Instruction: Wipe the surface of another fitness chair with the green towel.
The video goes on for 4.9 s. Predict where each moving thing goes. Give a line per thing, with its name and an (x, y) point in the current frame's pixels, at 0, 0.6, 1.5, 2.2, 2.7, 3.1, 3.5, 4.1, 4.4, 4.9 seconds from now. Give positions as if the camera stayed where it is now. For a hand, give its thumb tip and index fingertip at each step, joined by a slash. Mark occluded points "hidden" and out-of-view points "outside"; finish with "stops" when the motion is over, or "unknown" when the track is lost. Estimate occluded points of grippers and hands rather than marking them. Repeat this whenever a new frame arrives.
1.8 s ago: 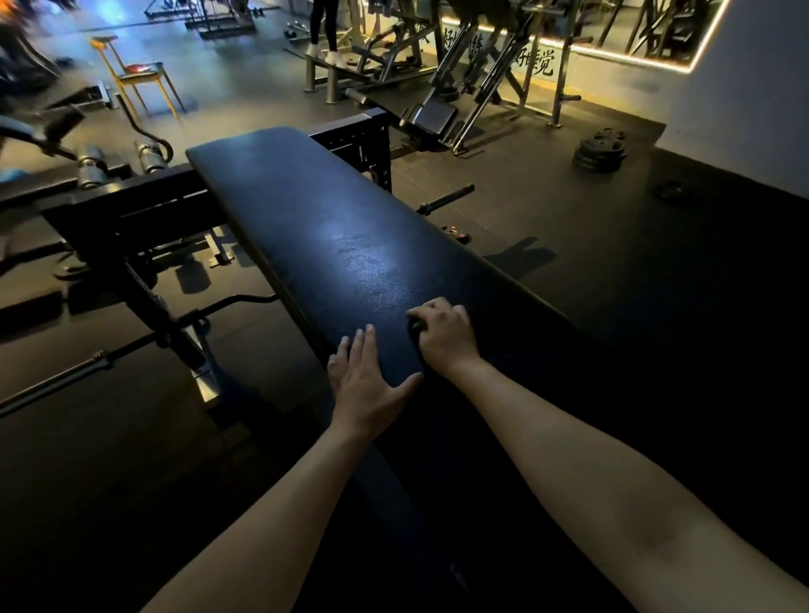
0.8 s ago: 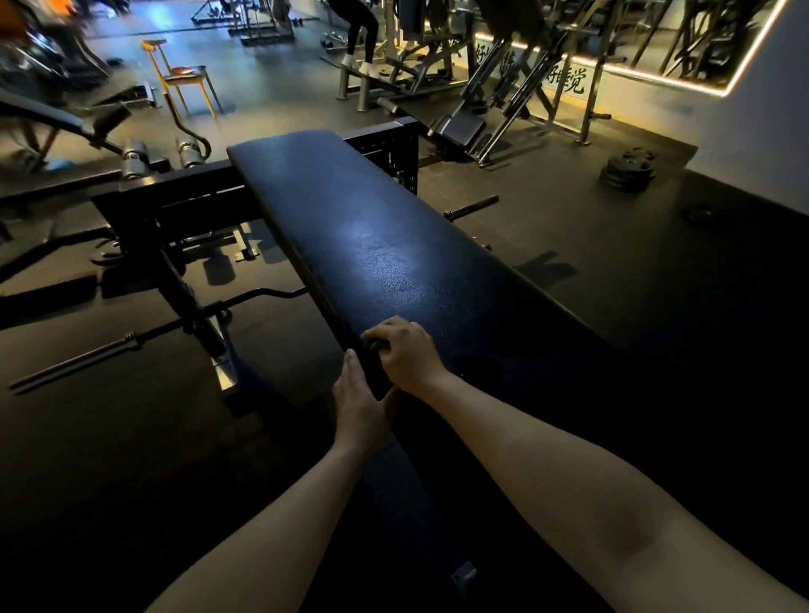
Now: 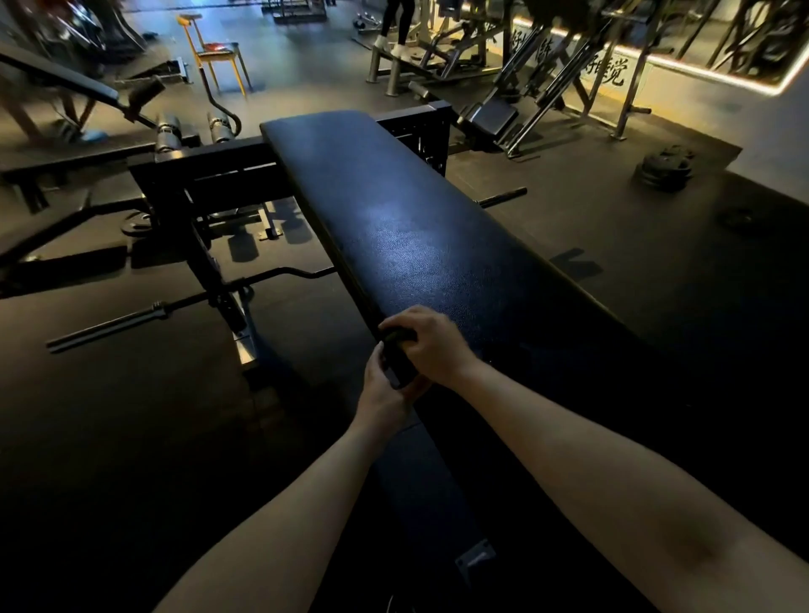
dark green towel: (398, 344) (387, 357) (388, 356) (379, 354) (401, 391) (406, 424) (407, 345) (440, 435) (393, 372) (407, 397)
left hand: (436, 380)/(402, 345) (426, 385)/(373, 342) (401, 345)/(387, 355) (390, 347)/(373, 349) (413, 389)/(399, 392) (422, 417)/(403, 413) (424, 347)/(403, 346) (453, 432)/(443, 428) (407, 371)/(390, 361) (419, 398)/(402, 401)
right hand: (404, 340)/(383, 328) (395, 358)/(371, 343) (428, 362)/(418, 360) (452, 382)/(436, 373) (451, 380)/(441, 378) (457, 392)/(438, 373) (461, 388)/(440, 375) (472, 396)/(451, 386) (465, 389)/(449, 385) (462, 387)/(449, 385)

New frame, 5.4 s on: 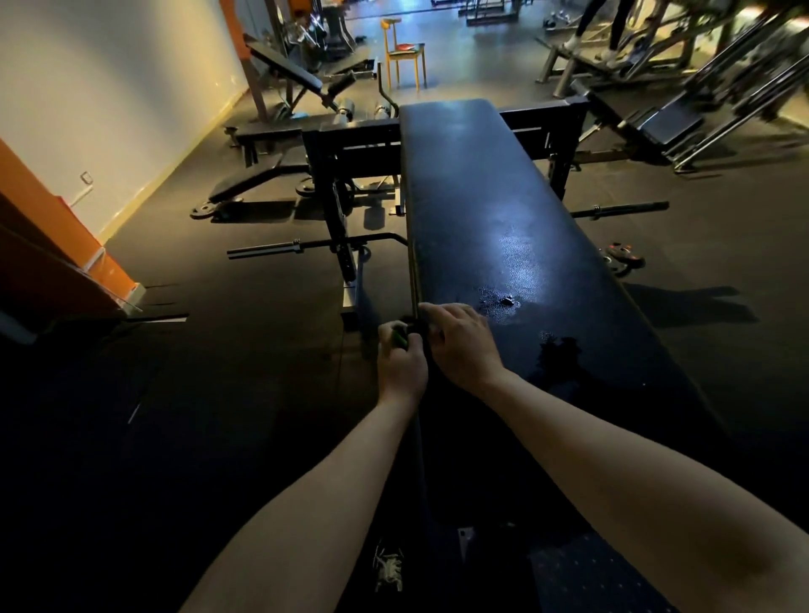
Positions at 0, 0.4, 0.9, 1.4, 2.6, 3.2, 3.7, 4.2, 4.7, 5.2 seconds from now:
dark green towel: (404, 334) (454, 281) (521, 284) (471, 288) (499, 282) (502, 296) (576, 288) (619, 299) (546, 303) (611, 302)
left hand: (412, 332)/(411, 333) (444, 262)/(466, 274) (453, 310)/(411, 287) (450, 311)/(409, 286) (457, 315)/(409, 284) (497, 320)/(483, 278) (514, 318)/(497, 289) (536, 320)/(524, 290) stops
right hand: (429, 326)/(421, 306) (437, 298)/(440, 264) (530, 295)/(523, 277) (480, 295)/(465, 282) (501, 291)/(492, 276) (495, 306)/(488, 295) (584, 301)/(570, 281) (641, 310)/(615, 293) (554, 312)/(534, 308) (612, 312)/(622, 301)

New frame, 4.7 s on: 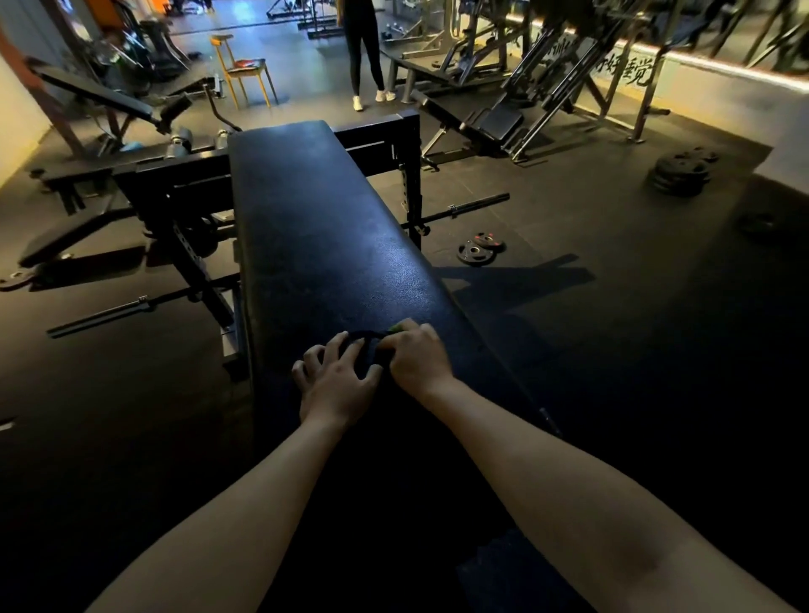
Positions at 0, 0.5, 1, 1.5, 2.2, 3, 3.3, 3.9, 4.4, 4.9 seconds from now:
dark green towel: (384, 340) (444, 324) (477, 323) (393, 345) (382, 333) (294, 340) (319, 288) (281, 364) (328, 359) (307, 378)
left hand: (375, 362)/(360, 336) (376, 364)/(362, 334) (377, 365)/(363, 337) (378, 366)/(363, 336) (371, 362)/(356, 331) (289, 362)/(254, 333) (287, 361)/(250, 330) (275, 387)/(250, 369) (289, 418)/(249, 397) (285, 414)/(247, 395)
right hand: (392, 349)/(375, 347) (445, 335)/(454, 320) (478, 335)/(477, 321) (402, 346)/(404, 338) (381, 335)/(383, 328) (290, 345)/(286, 331) (321, 290)/(321, 283) (281, 374)/(270, 361) (333, 369)/(323, 354) (325, 385)/(300, 378)

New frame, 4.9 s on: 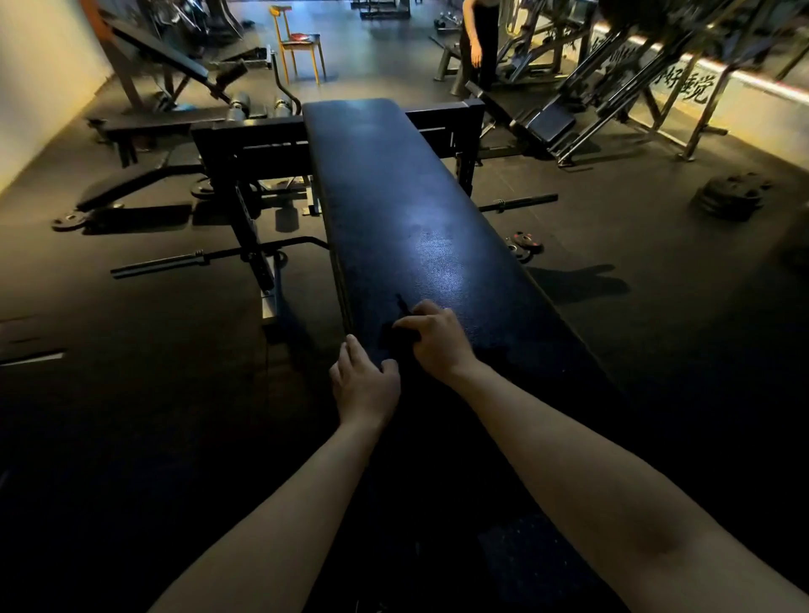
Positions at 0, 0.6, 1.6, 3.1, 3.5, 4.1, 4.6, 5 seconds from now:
dark green towel: (402, 330) (447, 332) (424, 345) (361, 347) (358, 388) (349, 351) (348, 405) (347, 435)
left hand: (385, 358)/(347, 337) (405, 361)/(367, 339) (392, 384)/(351, 352) (356, 329)/(357, 348) (363, 394)/(366, 395) (348, 343)/(340, 356) (353, 398)/(354, 417) (350, 427)/(351, 444)
right hand: (418, 338)/(395, 329) (455, 345)/(435, 327) (426, 360)/(410, 340) (379, 377)/(378, 363) (387, 377)/(379, 367) (386, 373)/(380, 364) (401, 400)/(387, 384) (417, 418)/(407, 402)

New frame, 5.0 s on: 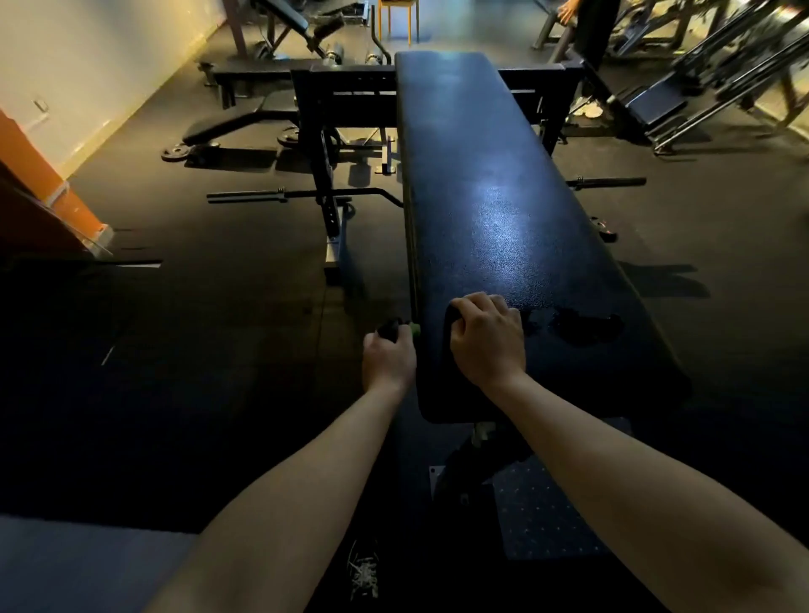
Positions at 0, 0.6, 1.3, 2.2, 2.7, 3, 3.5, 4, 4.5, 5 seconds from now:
dark green towel: (397, 330) (405, 309) (398, 321) (461, 292) (500, 291) (404, 310) (525, 298) (480, 299) (558, 282) (575, 291)
left hand: (401, 322)/(399, 340) (411, 304)/(405, 318) (409, 312)/(400, 315) (456, 337)/(409, 309) (461, 342)/(407, 311) (438, 352)/(412, 327) (459, 342)/(407, 307) (480, 312)/(454, 256) (500, 322)/(485, 283) (560, 327)/(539, 293)
right hand: (461, 324)/(454, 311) (457, 319)/(453, 312) (463, 321)/(459, 304) (470, 296)/(476, 289) (514, 301)/(507, 286) (412, 316)/(402, 303) (540, 310)/(530, 296) (472, 316)/(459, 301) (563, 299)/(554, 274) (591, 306)/(567, 283)

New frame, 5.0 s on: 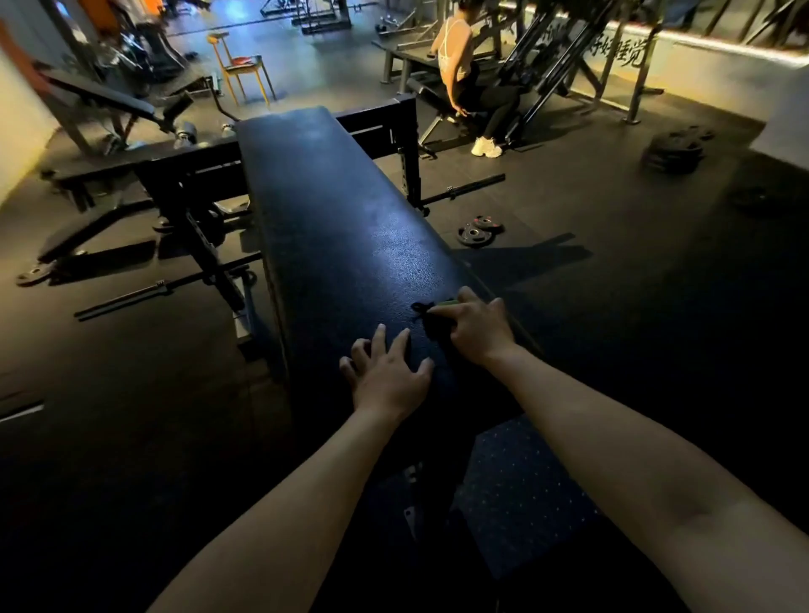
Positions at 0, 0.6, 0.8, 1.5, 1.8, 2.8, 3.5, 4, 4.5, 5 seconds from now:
dark green towel: (436, 315) (426, 313) (444, 287) (497, 305) (490, 303) (474, 293) (472, 286) (444, 334) (499, 314) (505, 321)
left hand: (428, 357)/(404, 328) (443, 352)/(417, 331) (448, 350)/(418, 322) (470, 359)/(440, 334) (469, 360)/(442, 334) (458, 356)/(428, 334) (439, 353)/(407, 328) (445, 378)/(421, 342) (454, 377)/(423, 346) (453, 378)/(424, 345)
right hand: (453, 324)/(428, 309) (430, 319)/(406, 309) (457, 287)/(432, 279) (506, 312)/(486, 298) (508, 303)/(496, 297) (483, 300)/(470, 287) (468, 304)/(455, 289) (447, 354)/(437, 350) (503, 332)/(506, 323) (508, 338)/(503, 321)

